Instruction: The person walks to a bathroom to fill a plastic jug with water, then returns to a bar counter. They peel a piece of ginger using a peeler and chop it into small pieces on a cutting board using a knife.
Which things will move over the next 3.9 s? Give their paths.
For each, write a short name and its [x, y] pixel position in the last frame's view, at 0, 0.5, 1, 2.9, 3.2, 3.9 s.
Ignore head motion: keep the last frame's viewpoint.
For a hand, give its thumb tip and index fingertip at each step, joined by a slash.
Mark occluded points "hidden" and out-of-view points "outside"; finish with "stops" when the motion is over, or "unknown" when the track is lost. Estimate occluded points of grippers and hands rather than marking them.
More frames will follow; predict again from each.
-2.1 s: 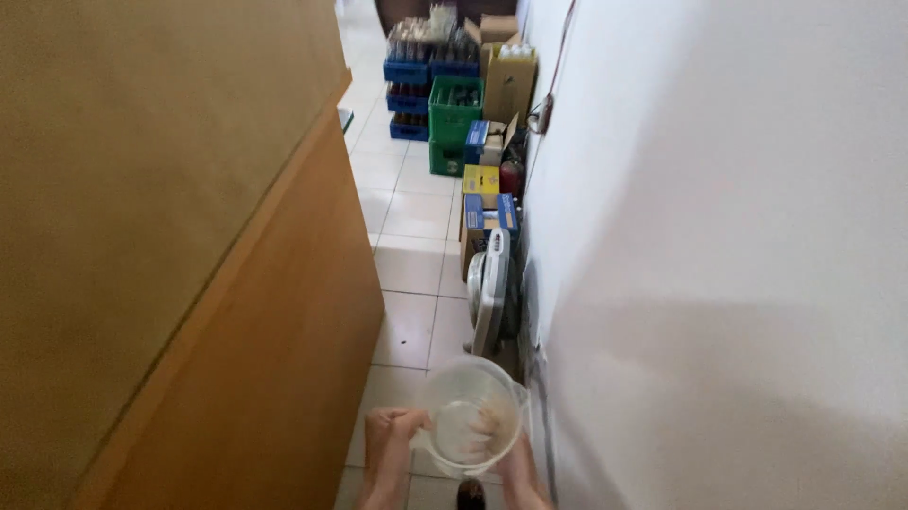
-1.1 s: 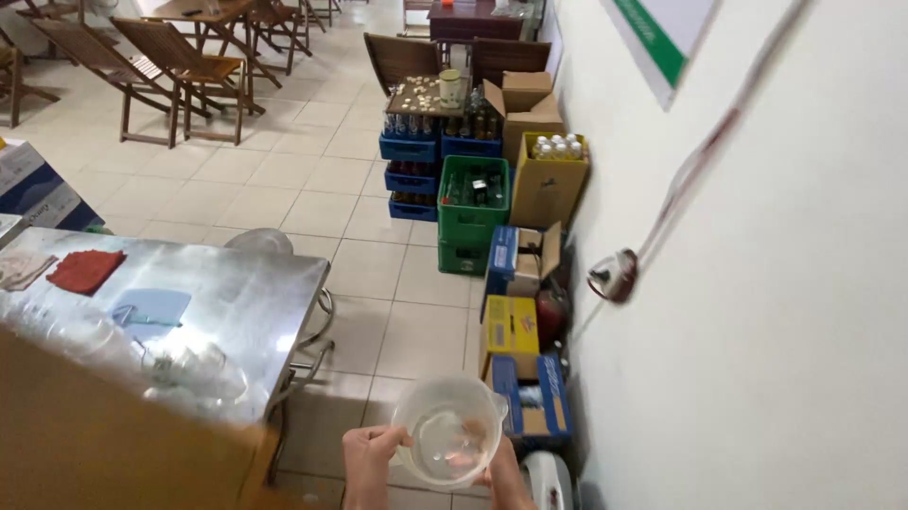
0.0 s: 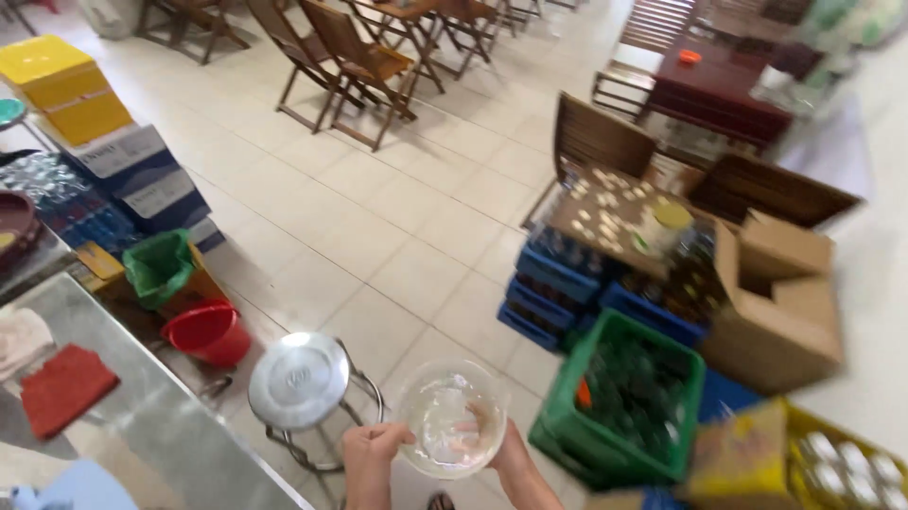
clear plastic jug: [451, 419] [395, 179] [330, 98] outside outside outside
left hand: [411, 440]/[394, 453] [374, 204]/[349, 212] [312, 102]/[292, 108] outside outside outside

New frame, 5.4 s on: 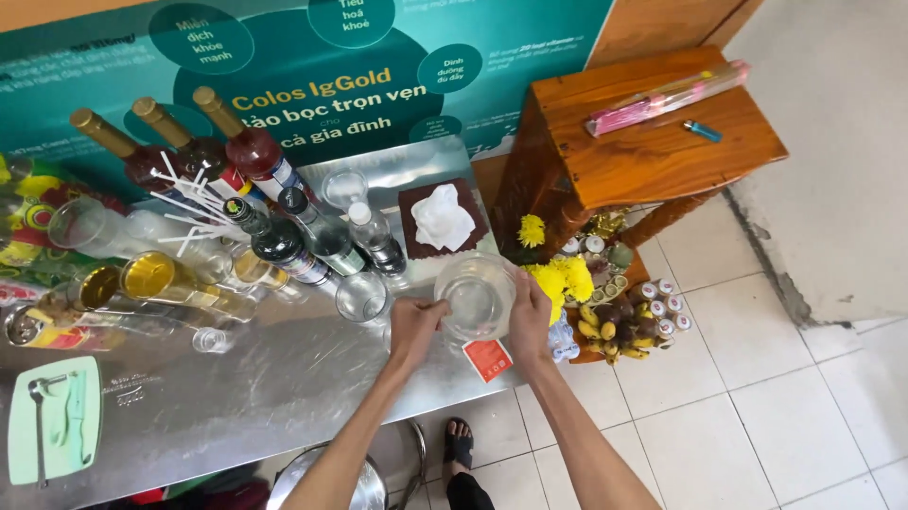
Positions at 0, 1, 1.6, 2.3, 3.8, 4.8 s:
left hand: [447, 311]/[440, 330] [440, 308]/[441, 325] [442, 302]/[433, 306] [229, 425]/[257, 417] unknown
right hand: [520, 264]/[510, 263] [498, 251]/[488, 254] [504, 253]/[513, 249] [252, 443]/[255, 467] [202, 354]/[201, 356] [225, 370]/[223, 368]

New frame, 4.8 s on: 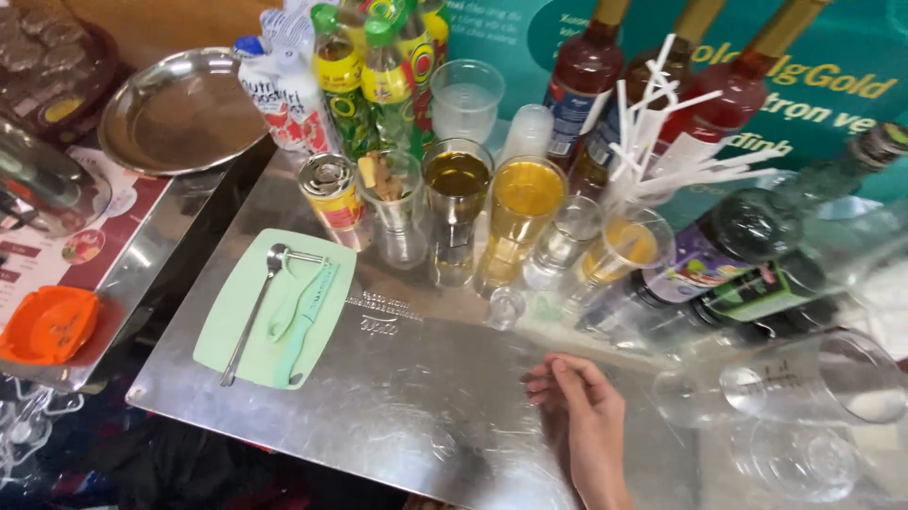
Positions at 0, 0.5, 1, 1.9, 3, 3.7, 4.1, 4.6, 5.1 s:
small clear measuring cup: [505, 307] [505, 307] [507, 313] [682, 348] stops
mint green cutting board: [275, 309] [275, 309] [275, 307] [276, 307] [309, 319] [413, 351] [413, 351] [405, 354] [405, 354]
long metal spoon: [254, 312] [254, 312] [254, 312] [254, 312] [279, 319] [393, 365] [395, 365] [375, 366] [375, 366]
mint green knife: [305, 323] [305, 323] [305, 323] [305, 323] [320, 337] [434, 373] [434, 376] [374, 432] [374, 432]
mint green peeler: [289, 292] [289, 292] [289, 292] [289, 292] [313, 307] [421, 341] [422, 341] [392, 350] [392, 350]
right hand: [555, 366]/[545, 361] [525, 374]/[508, 373] [492, 341]/[526, 294] [670, 357]/[701, 340] [332, 368]/[335, 337] [452, 399]/[449, 371] [452, 400]/[450, 379] [419, 275]/[417, 271] [375, 187]/[373, 173]

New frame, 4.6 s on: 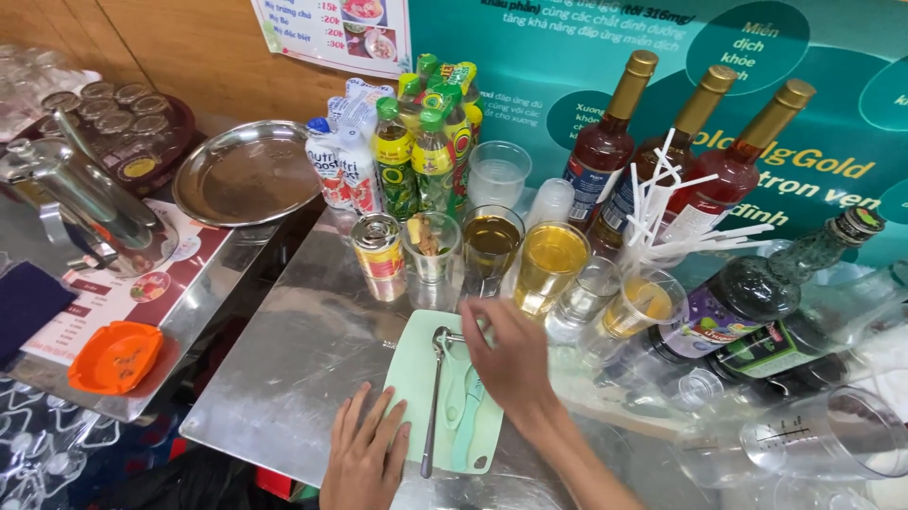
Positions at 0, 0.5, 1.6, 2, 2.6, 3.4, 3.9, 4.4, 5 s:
mint green peeler: [457, 385] [457, 385] [457, 385] [458, 354] [460, 384] [482, 432] [489, 414] [477, 408] [484, 423]
ginger root: [424, 237] hidden [415, 424] [390, 427] [392, 423] [436, 452] [409, 443] [426, 438] [433, 459]
left hand: [408, 431]/[405, 405] [403, 429]/[398, 404] [428, 448]/[422, 413] [407, 441]/[389, 409] [407, 425]/[394, 408] [442, 412]/[442, 457] [409, 419]/[424, 422] [431, 413]/[449, 424] [449, 428]/[463, 433]
right hand: [464, 314]/[462, 311] [420, 238]/[419, 227] [445, 390]/[445, 380] [441, 387]/[473, 389] [450, 381]/[467, 383] [480, 430]/[502, 444] [484, 410]/[520, 435] [477, 403]/[512, 432] [479, 414]/[513, 447]

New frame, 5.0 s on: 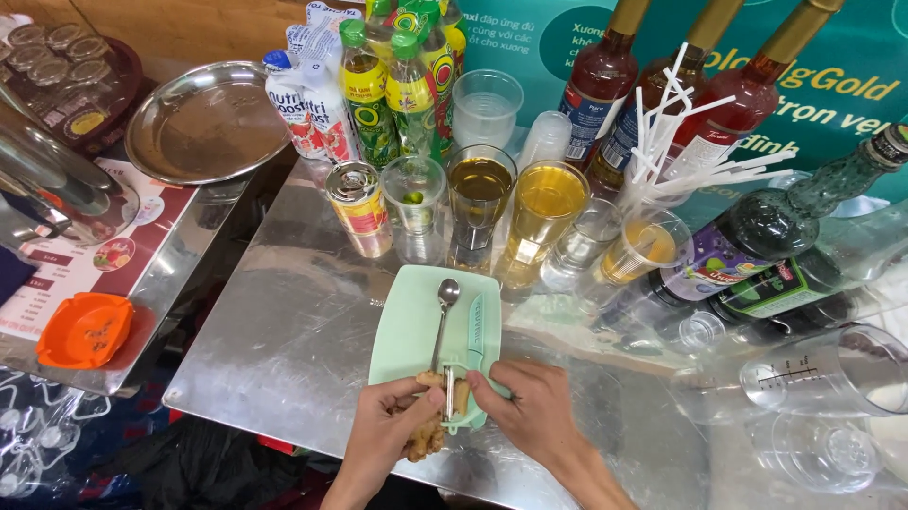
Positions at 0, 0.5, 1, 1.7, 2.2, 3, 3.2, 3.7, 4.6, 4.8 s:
mint green peeler: [477, 385] [478, 386] [472, 388] [482, 392] [485, 369] [467, 374] [468, 376] [461, 377] [462, 382] [454, 388]
ginger root: [427, 418] [430, 415] [421, 410] [430, 407] [414, 389] [415, 396] [414, 401] [408, 403] [410, 397] [412, 408]
left hand: [441, 388]/[457, 391] [434, 382]/[436, 423] [423, 381]/[406, 431] [430, 399]/[442, 397] [409, 372]/[422, 394] [415, 382]/[428, 386] [421, 391]/[428, 380] [413, 399]/[416, 381] [413, 377]/[423, 364] [419, 373]/[433, 367]
right hand: [473, 371]/[510, 402] [479, 374]/[513, 405] [468, 378]/[512, 407] [481, 384]/[524, 415] [482, 362]/[523, 398] [464, 367]/[505, 401] [464, 367]/[508, 402] [455, 374]/[503, 405] [456, 377]/[495, 409] [444, 382]/[488, 411]

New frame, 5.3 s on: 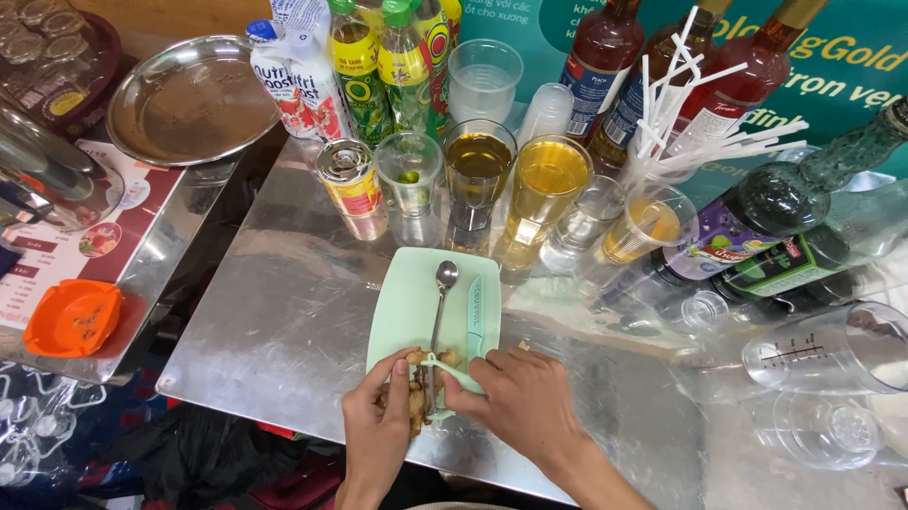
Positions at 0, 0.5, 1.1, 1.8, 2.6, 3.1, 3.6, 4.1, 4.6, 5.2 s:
mint green peeler: [454, 375] [460, 375] [487, 346] [511, 335] [619, 357] stops
ginger root: [411, 394] [415, 398] [386, 384] [389, 366] [397, 364] [380, 375] [379, 375] [354, 376] [368, 367] [368, 366]
ginger peel scrap: hidden hidden hidden [497, 389] [497, 389] [493, 389] [464, 355] [435, 320] [406, 285] [406, 285]
ginger peel scrap: [450, 356] [450, 356] [450, 356] [450, 356] [450, 356] [450, 356] [450, 356] [450, 356] [435, 325] [417, 288]
left hand: [402, 365]/[424, 356] [408, 373]/[428, 362] [361, 356]/[380, 349] [390, 351]/[388, 337] [401, 350]/[390, 336] [382, 360]/[372, 343] [379, 362]/[368, 345] [351, 361]/[339, 348] [366, 351]/[356, 340] [366, 351]/[356, 338]
right hand: [448, 372]/[493, 396] [450, 375]/[505, 394] [479, 338]/[522, 369] [508, 327]/[537, 368] [549, 363]/[552, 346] [499, 390]/[496, 381] [491, 389]/[490, 369] [412, 285]/[408, 285] [456, 363]/[459, 362] [427, 280]/[425, 300]

